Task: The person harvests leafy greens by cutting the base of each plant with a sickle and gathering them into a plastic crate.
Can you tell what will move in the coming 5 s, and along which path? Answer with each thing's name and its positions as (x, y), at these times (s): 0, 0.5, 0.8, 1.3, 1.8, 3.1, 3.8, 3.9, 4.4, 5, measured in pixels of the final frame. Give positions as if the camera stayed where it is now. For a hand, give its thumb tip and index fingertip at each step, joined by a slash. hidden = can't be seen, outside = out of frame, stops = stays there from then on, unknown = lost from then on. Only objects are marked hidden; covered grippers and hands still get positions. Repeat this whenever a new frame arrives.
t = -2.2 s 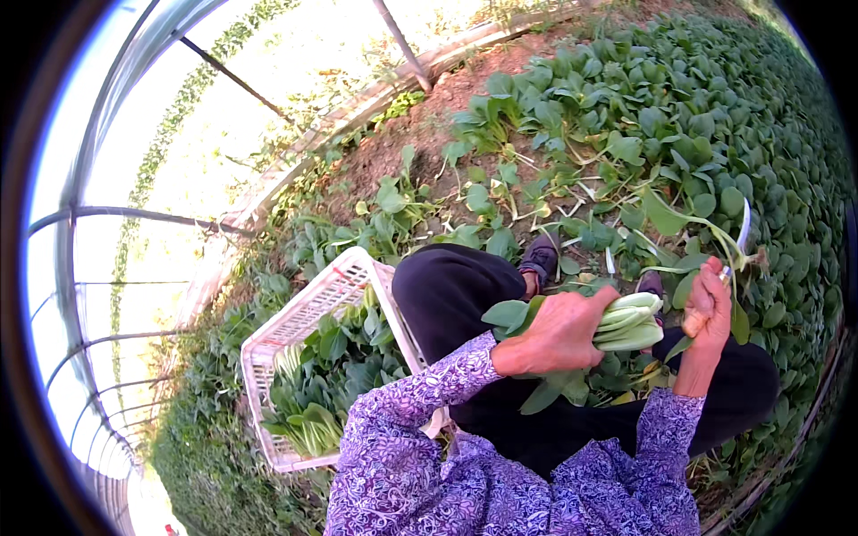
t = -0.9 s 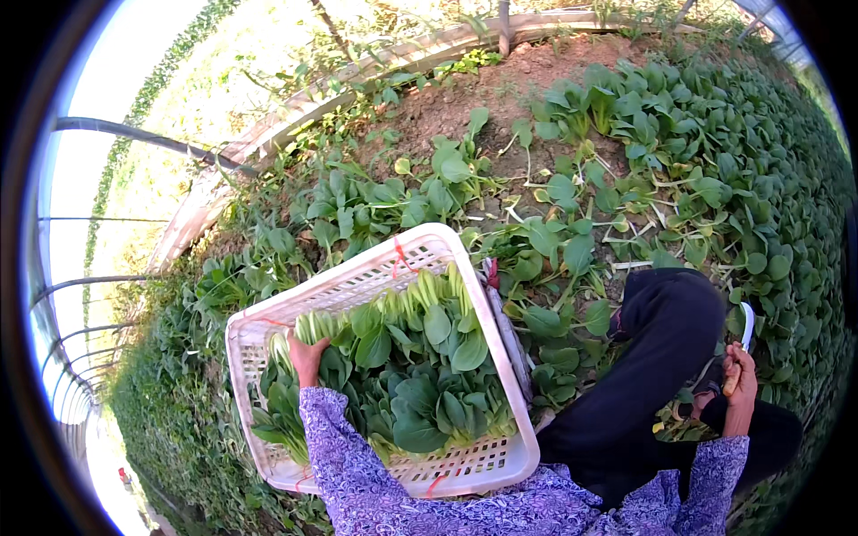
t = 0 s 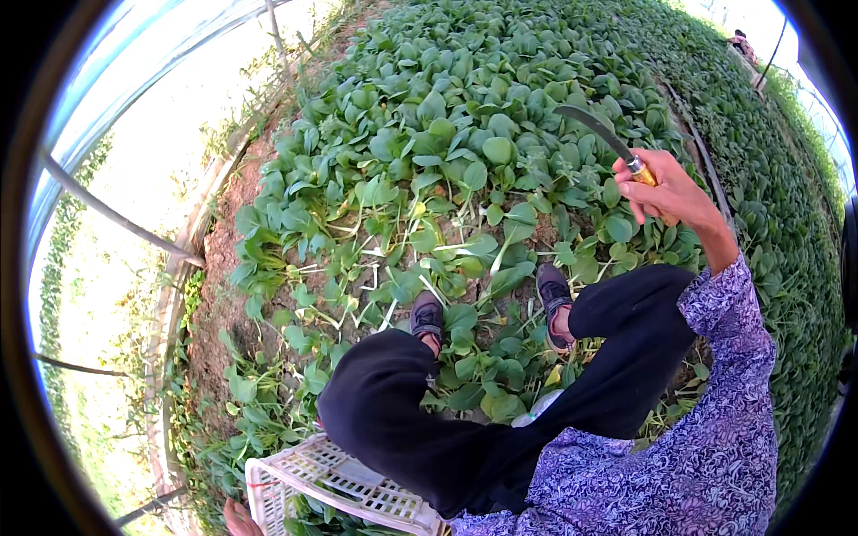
curved sickle with wooden handle: (621, 151) (540, 213) (544, 256) (563, 242) (545, 229) (564, 224) (552, 225) (559, 227) (537, 219) (560, 226)
large bunch of bok choy: hidden hidden (545, 180) (545, 180) (540, 168) (532, 188) (514, 195) (507, 192) (494, 206) (488, 183)
left hand: (239, 503)/(229, 497) (410, 252)/(416, 236) (537, 205)/(554, 191) (437, 265)/(446, 253) (545, 201)/(556, 175) (522, 198)/(534, 184) (505, 202)/(513, 194) (503, 198)/(516, 187) (495, 227)/(509, 207) (503, 178)/(506, 175)
right hand: (623, 186)/(618, 177) (542, 222)/(548, 217) (540, 259)/(548, 262) (555, 244)/(554, 256) (542, 227)/(548, 233) (557, 227)/(553, 241) (548, 225)/(549, 238) (553, 225)/(553, 239) (526, 226)/(528, 234) (551, 232)/(556, 241)

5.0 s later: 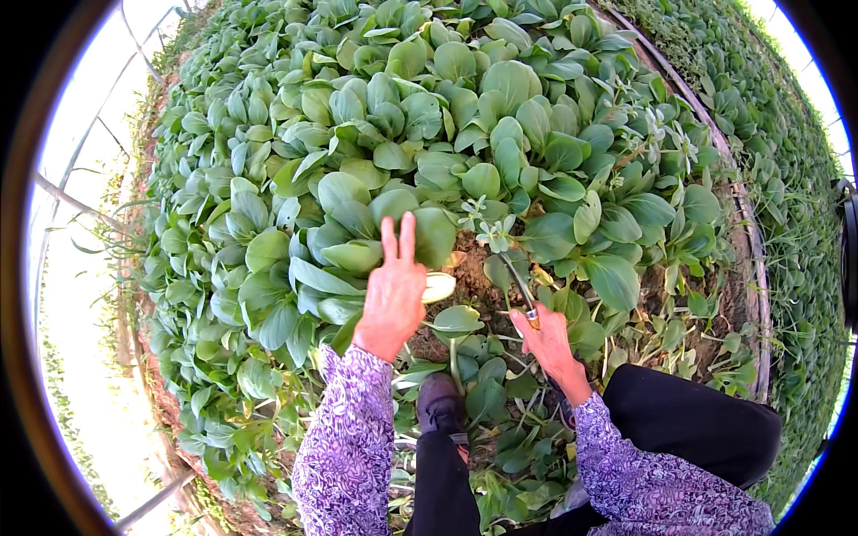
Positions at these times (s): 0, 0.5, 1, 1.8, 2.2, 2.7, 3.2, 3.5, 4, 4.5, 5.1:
curved sickle with wooden handle: (523, 295) (439, 272) (424, 265) (438, 287) (414, 319) (406, 375) (482, 317) (445, 329) (429, 285) (389, 258) (400, 271)
large bunch of bok choy: (389, 295) (345, 339) (340, 343) (364, 404) (334, 412) (333, 444) (378, 406) (409, 394) (318, 313) (318, 337) (323, 340)
left hand: (404, 289)/(407, 279) (362, 334)/(368, 308) (361, 334)/(368, 306) (387, 401)/(396, 384) (348, 418)/(340, 409) (341, 454)/(334, 457) (393, 442)/(366, 415) (423, 415)/(394, 351) (331, 310)/(333, 299) (333, 331)/(335, 315) (336, 339)/(341, 321)
right hand: (514, 318)/(525, 319) (435, 287)/(447, 282) (425, 272)/(441, 281) (434, 329)/(436, 304) (434, 355)/(409, 317) (416, 386)/(412, 374) (443, 380)/(443, 340) (434, 385)/(423, 342) (440, 292)/(452, 287) (394, 264)/(418, 274) (401, 277)/(427, 284)

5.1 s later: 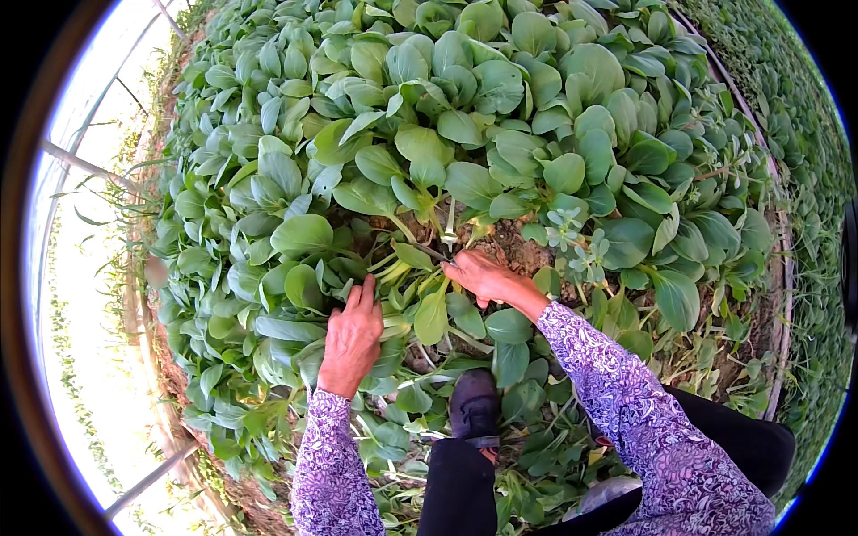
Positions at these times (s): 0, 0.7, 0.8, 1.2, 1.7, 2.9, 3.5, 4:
curved sickle with wooden handle: (440, 257) (464, 229) (464, 216) (449, 225) (439, 228) (426, 298) (460, 351) (461, 337)
large bunch of bok choy: (346, 328) (348, 323) (366, 310) (347, 274) (347, 282) (352, 446) (419, 441) (372, 463)
left hand: (362, 330)/(369, 310) (365, 315)/(369, 298) (378, 295)/(383, 276) (364, 274)/(367, 257) (364, 278)/(370, 267) (385, 465)/(360, 440) (425, 488)/(413, 444) (369, 493)/(355, 437)
right hand: (440, 265)/(468, 274) (463, 250)/(471, 258) (461, 227)/(473, 232) (448, 242)/(463, 249) (443, 241)/(452, 245) (426, 377)/(423, 341) (483, 421)/(432, 338) (439, 406)/(422, 369)

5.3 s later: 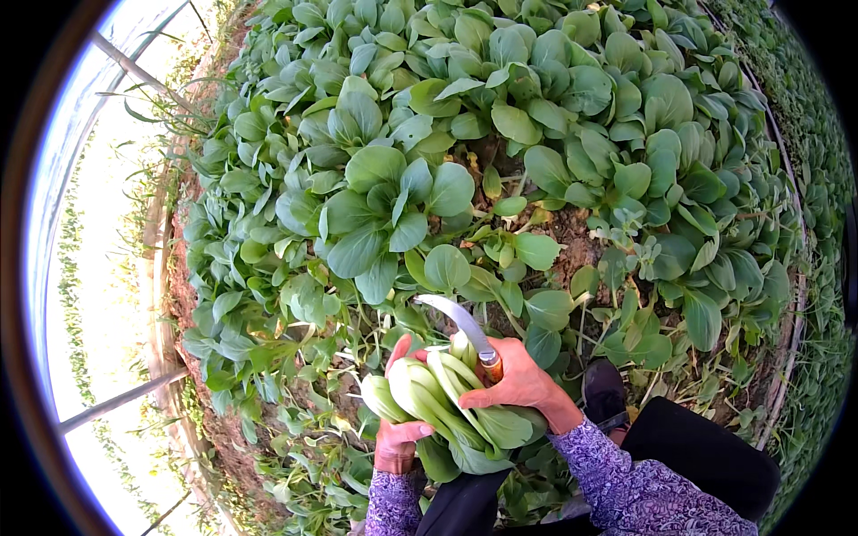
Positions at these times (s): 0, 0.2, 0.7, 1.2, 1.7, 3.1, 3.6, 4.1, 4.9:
curved sickle with wooden handle: (472, 334) (439, 354) (461, 291) (451, 243) (431, 235) (438, 247) (376, 228) (384, 230) (383, 236)
large bunch of bok choy: (442, 409) (431, 422) (414, 352) (367, 270) (352, 282) (356, 316) (313, 281) (303, 293) (296, 285)
left hand: (432, 430)/(412, 343) (407, 450)/(407, 387) (409, 374)/(413, 319) (381, 267)/(385, 246) (366, 283)/(369, 270) (377, 314)/(381, 291) (333, 282)/(339, 234) (316, 301)/(317, 289) (315, 289)/(318, 232)
right hand: (457, 404)/(447, 351) (428, 409)/(419, 359) (458, 305)/(470, 295) (447, 262)/(459, 268) (433, 250)/(445, 247) (447, 259)/(465, 274) (383, 245)/(391, 244) (384, 241)/(401, 240) (388, 244)/(399, 237)

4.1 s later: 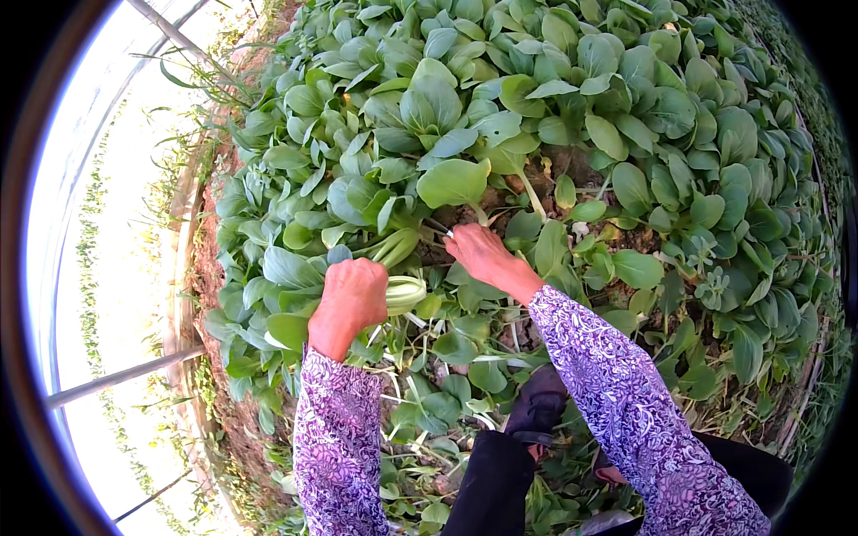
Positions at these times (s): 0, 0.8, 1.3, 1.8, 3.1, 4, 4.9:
curved sickle with wooden handle: (442, 232) (438, 238) (427, 239) hidden (406, 248) (503, 238) outside
large bunch of bok choy: (349, 292) (338, 282) (338, 281) (356, 298) (335, 307) (324, 352) outside
single head of bok choy: hidden hidden hidden (373, 195) (350, 251) (354, 283) outside
left hand: (364, 302)/(365, 289) (360, 288)/(367, 226) (356, 293)/(362, 224) (370, 306)/(369, 260) (360, 324)/(349, 266) (346, 363)/(345, 303) outside
right hand: (442, 243)/(459, 244) (442, 247)/(454, 240) (439, 253)/(431, 244) (430, 249)/(434, 245) (404, 254)/(417, 255) (499, 264)/(528, 260) outside

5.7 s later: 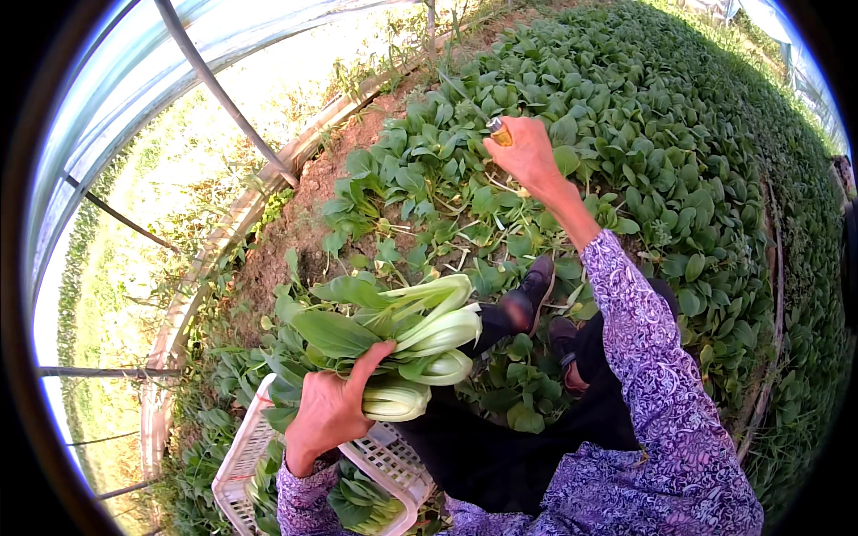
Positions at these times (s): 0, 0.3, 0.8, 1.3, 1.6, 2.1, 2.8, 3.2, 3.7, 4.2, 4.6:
curved sickle with wooden handle: (497, 129) (392, 229) (386, 304) (489, 232) (522, 248) (487, 273) (476, 288) (436, 314) (329, 383) (431, 298) (557, 277)
large bunch of bok choy: (378, 371) (384, 406) (441, 447) (330, 468) (326, 437) (294, 469) (328, 425) (323, 436) (316, 433) stops
single head of bok choy: (402, 303) (345, 329) (392, 376) (477, 303) (506, 323) (496, 344) (487, 356) (468, 378) (377, 436) (255, 471) (284, 458)
left hand: (373, 403)/(390, 340) (364, 454)/(331, 364) (415, 511)/(372, 438) (296, 495)/(281, 455) (293, 438)/(299, 435) (252, 463)/(253, 444) (298, 428)/(295, 423) (327, 441)/(310, 426) (369, 496)/(297, 421) (269, 462)/(238, 461) (292, 460)/(274, 452)
right hand: (480, 149)/(493, 136) (395, 286)/(382, 231) (371, 375)/(385, 294) (448, 307)/(472, 224) (482, 326)/(502, 238) (452, 363)/(474, 260) (445, 374)/(462, 273) (422, 406)/(423, 298) (337, 468)/(317, 370) (412, 322)/(418, 299) (532, 295)/(536, 278)

